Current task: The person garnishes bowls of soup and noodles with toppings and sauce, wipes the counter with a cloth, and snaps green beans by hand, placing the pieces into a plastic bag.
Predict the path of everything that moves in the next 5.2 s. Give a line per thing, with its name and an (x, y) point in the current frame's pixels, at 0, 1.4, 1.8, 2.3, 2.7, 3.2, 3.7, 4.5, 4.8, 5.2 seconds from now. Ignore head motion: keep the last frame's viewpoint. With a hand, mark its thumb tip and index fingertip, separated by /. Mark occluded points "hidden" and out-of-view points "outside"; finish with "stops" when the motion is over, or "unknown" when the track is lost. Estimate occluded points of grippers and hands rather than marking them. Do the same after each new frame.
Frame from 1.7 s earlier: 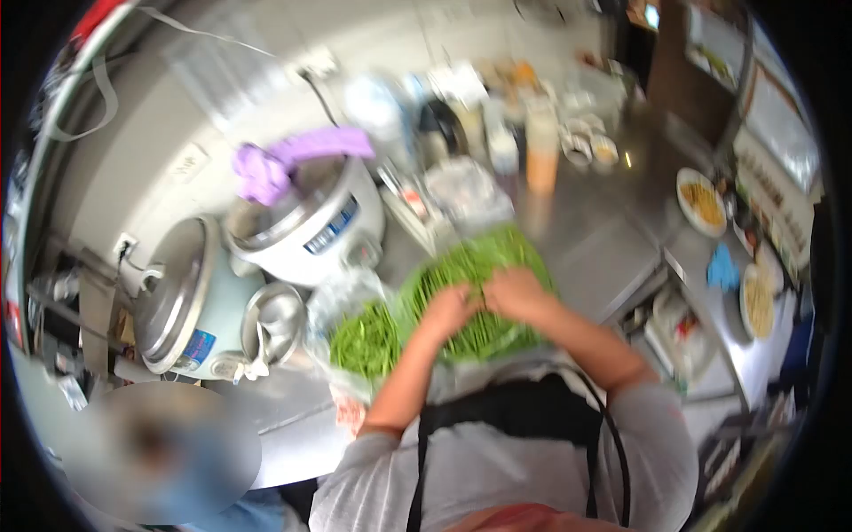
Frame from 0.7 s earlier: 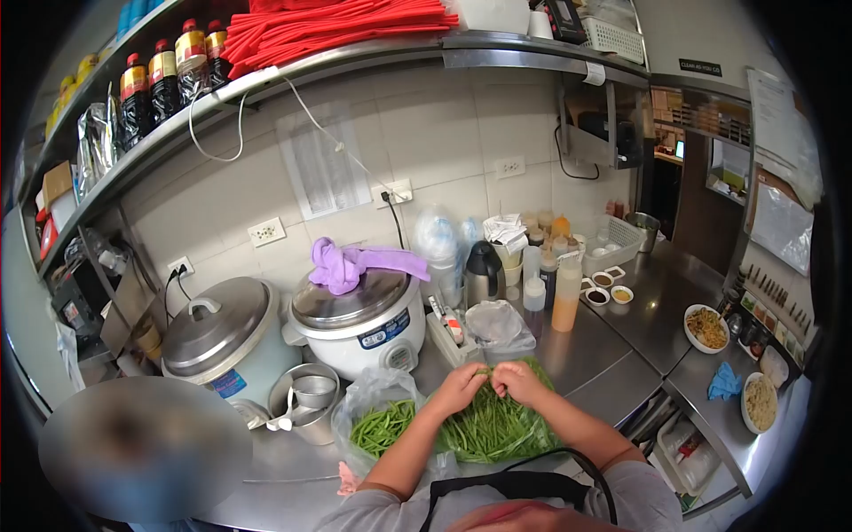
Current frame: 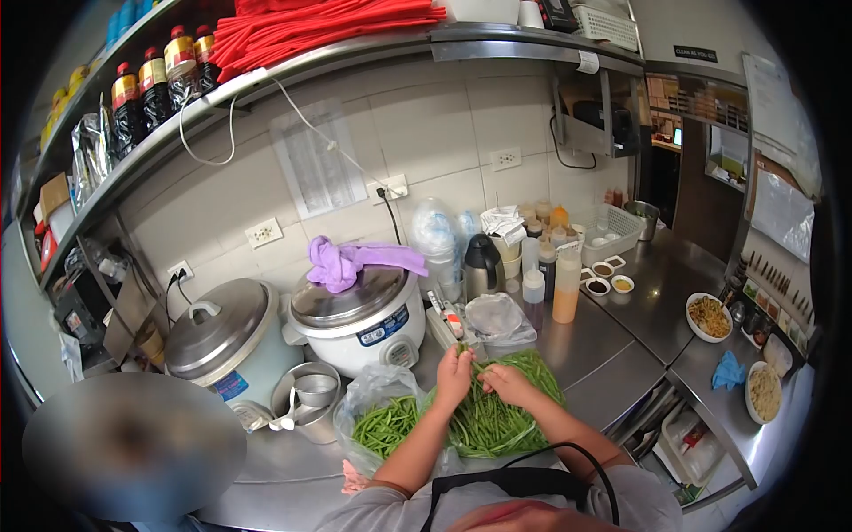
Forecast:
handful of green beans: (461, 351) (465, 380) (471, 370) (467, 363) (452, 358) (454, 360) (449, 397) (466, 378) (457, 371) (454, 368)
left hand: (466, 352)/(471, 353) (471, 386)/(460, 385) (480, 374)/(479, 373) (474, 365)/(474, 355) (453, 349)/(454, 345) (462, 353)/(463, 352) (461, 397)/(450, 395) (479, 378)/(479, 384) (466, 361)/(471, 367) (459, 357)/(465, 361)
right hand: (485, 376)/(480, 380) (495, 381)/(491, 373) (485, 361)/(485, 355) (492, 366)/(489, 370) (491, 370)/(488, 375) (481, 382)/(481, 384) (478, 401)/(485, 395) (497, 367)/(496, 364) (501, 361)/(497, 360) (488, 381)/(489, 382)

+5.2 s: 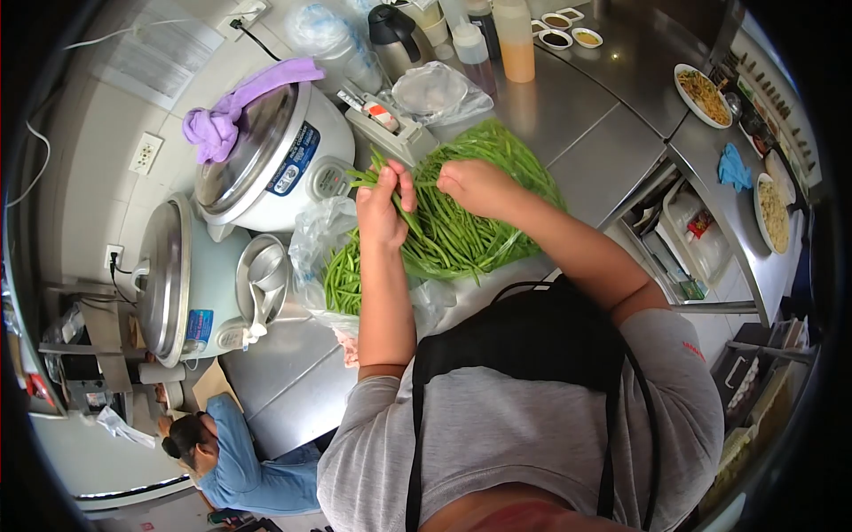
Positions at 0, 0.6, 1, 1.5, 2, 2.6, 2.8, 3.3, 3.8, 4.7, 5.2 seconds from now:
handful of green beans: (386, 185) (367, 194) (383, 183) (408, 188) (370, 175) (373, 193) (344, 208) (332, 215) (410, 176) (378, 180) (376, 187)
left hand: (386, 167)/(398, 169) (386, 185)/(385, 189) (397, 174)/(401, 174) (422, 190)/(418, 190) (386, 170)/(386, 168) (379, 179)/(381, 170) (329, 194)/(334, 193) (344, 199)/(348, 201) (425, 176)/(428, 179) (383, 164)/(392, 162) (384, 176)/(391, 176)
right hand: (443, 182)/(446, 183) (419, 215)/(408, 209) (406, 183)/(408, 181) (417, 146)/(415, 141) (434, 193)/(433, 202) (418, 158)/(415, 167) (415, 169)/(416, 179) (406, 224)/(399, 222) (436, 160)/(438, 158) (429, 178)/(432, 178) (413, 186)/(416, 185)

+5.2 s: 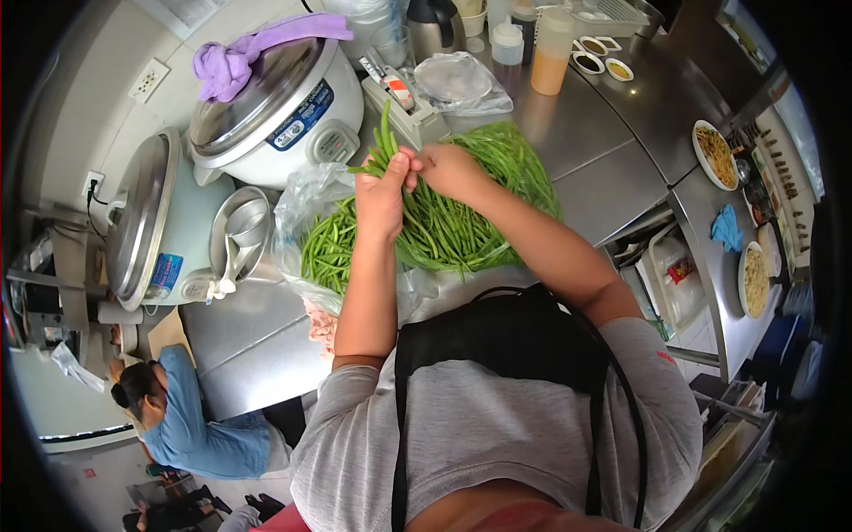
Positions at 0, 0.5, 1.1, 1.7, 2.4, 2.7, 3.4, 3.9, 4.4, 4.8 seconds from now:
handful of green beans: (385, 162) (378, 164) (423, 165) (388, 157) (367, 171) (392, 177) (413, 160) (415, 158) (404, 163) (388, 169)
left hand: (400, 153)/(407, 154) (395, 155)/(399, 159) (442, 170)/(441, 169) (389, 136)/(397, 136) (369, 150)/(375, 161) (403, 162)/(411, 162) (417, 140)/(425, 136) (435, 157)/(436, 159) (421, 159)/(420, 158) (411, 166)/(407, 167)
right hand: (421, 170)/(424, 170) (417, 170)/(418, 170) (459, 157)/(465, 151) (450, 174)/(446, 181) (432, 200)/(436, 189) (463, 175)/(464, 172) (458, 162)/(460, 161) (455, 143)/(452, 133) (425, 146)/(428, 151) (458, 208)/(466, 206)

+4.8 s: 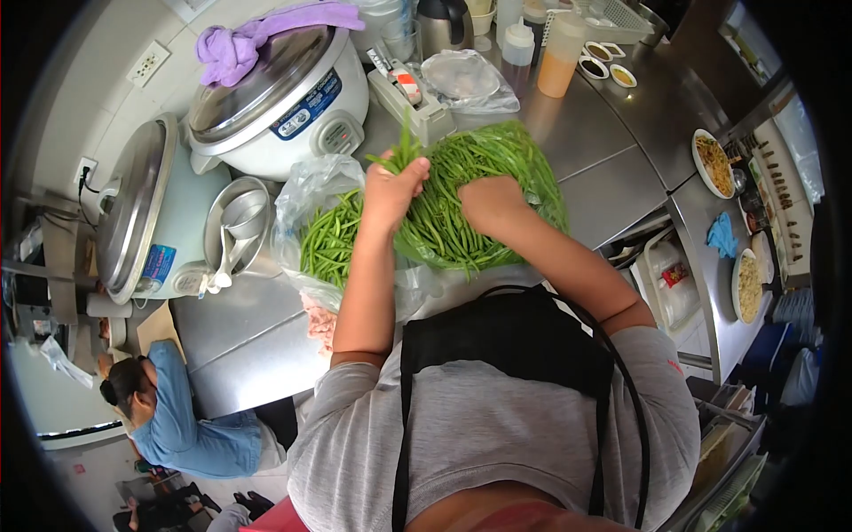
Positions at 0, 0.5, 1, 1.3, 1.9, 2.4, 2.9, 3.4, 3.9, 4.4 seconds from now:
handful of green beans: (401, 162) (441, 159) (405, 151) (404, 157) (362, 170) (400, 162) (431, 155) (407, 147) (365, 153) (358, 159)
left hand: (425, 161)/(420, 161) (465, 161)/(464, 159) (421, 140)/(422, 136) (424, 144)/(424, 138) (355, 146)/(364, 149) (424, 160)/(425, 157) (447, 162)/(447, 160) (428, 141)/(426, 140) (386, 143)/(387, 145) (383, 151)/(379, 154)
right hand: (468, 205)/(475, 204) (472, 139)/(474, 141) (481, 177)/(475, 174) (462, 157)/(461, 164) (403, 194)/(421, 189) (443, 162)/(443, 160) (471, 154)/(475, 146) (463, 181)/(469, 182) (436, 184)/(432, 179) (420, 175)/(416, 172)

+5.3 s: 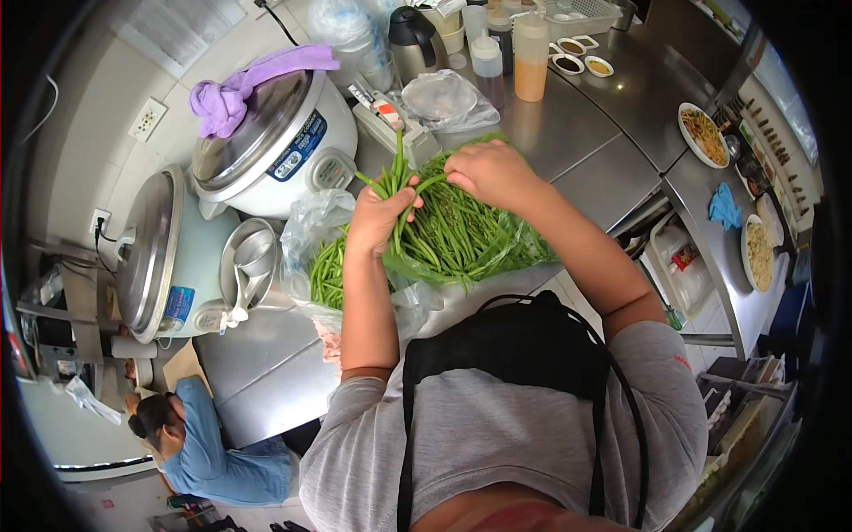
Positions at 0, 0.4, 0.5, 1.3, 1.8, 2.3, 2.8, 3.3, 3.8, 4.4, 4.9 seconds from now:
handful of green beans: (394, 188) (404, 193) (411, 192) (372, 197) hidden hidden hidden hidden hidden hidden hidden
small bunch of green beans: hidden hidden hidden hidden hidden hidden (427, 197) (440, 176) (407, 168) (430, 180) (435, 219)
left hand: (413, 190)/(414, 178) (421, 199)/(424, 190) (429, 200)/(431, 192) (381, 183)/(380, 176) (327, 266)/(307, 258) (392, 270)/(384, 277) (415, 212)/(413, 201) (437, 187)/(433, 181) (416, 166)/(419, 164) (429, 180)/(434, 181) (445, 220)/(436, 218)
right hand: (456, 180)/(457, 172) (452, 161)/(454, 158) (449, 161)/(449, 163) (425, 167)/(421, 176) (418, 216)/(432, 211) (432, 221)/(436, 216) (442, 193)/(439, 185) (454, 169)/(455, 167) (459, 189)/(462, 189) (465, 167)/(461, 171) (466, 192)/(461, 188)

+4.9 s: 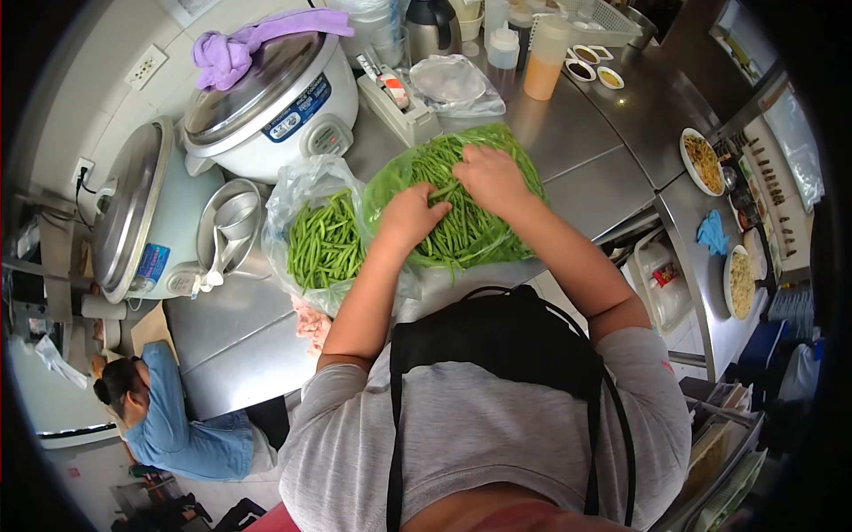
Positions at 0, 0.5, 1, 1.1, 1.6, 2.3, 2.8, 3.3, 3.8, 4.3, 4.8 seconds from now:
small bunch of green beans: (431, 199) (440, 147) (369, 149) (383, 151) (397, 151) (420, 178) (438, 152) (397, 138) (411, 139) (403, 181) (422, 169)
left hand: (442, 202)/(433, 199) (430, 156)/(434, 158) (371, 137)/(381, 141) (381, 137)/(391, 142) (397, 140)/(409, 144) (435, 183)/(424, 184) (436, 161)/(429, 157) (405, 130)/(402, 131) (426, 139)/(426, 144) (419, 191)/(397, 186) (430, 181)/(422, 176)
right hand: (467, 177)/(463, 172) (472, 142)/(464, 147) (495, 140)/(494, 141) (473, 157)/(473, 156) (437, 176)/(438, 174) (472, 174)/(465, 166) (473, 152)/(473, 143) (457, 161)/(451, 155) (433, 210)/(441, 209) (468, 192)/(475, 181) (480, 171)/(481, 158)

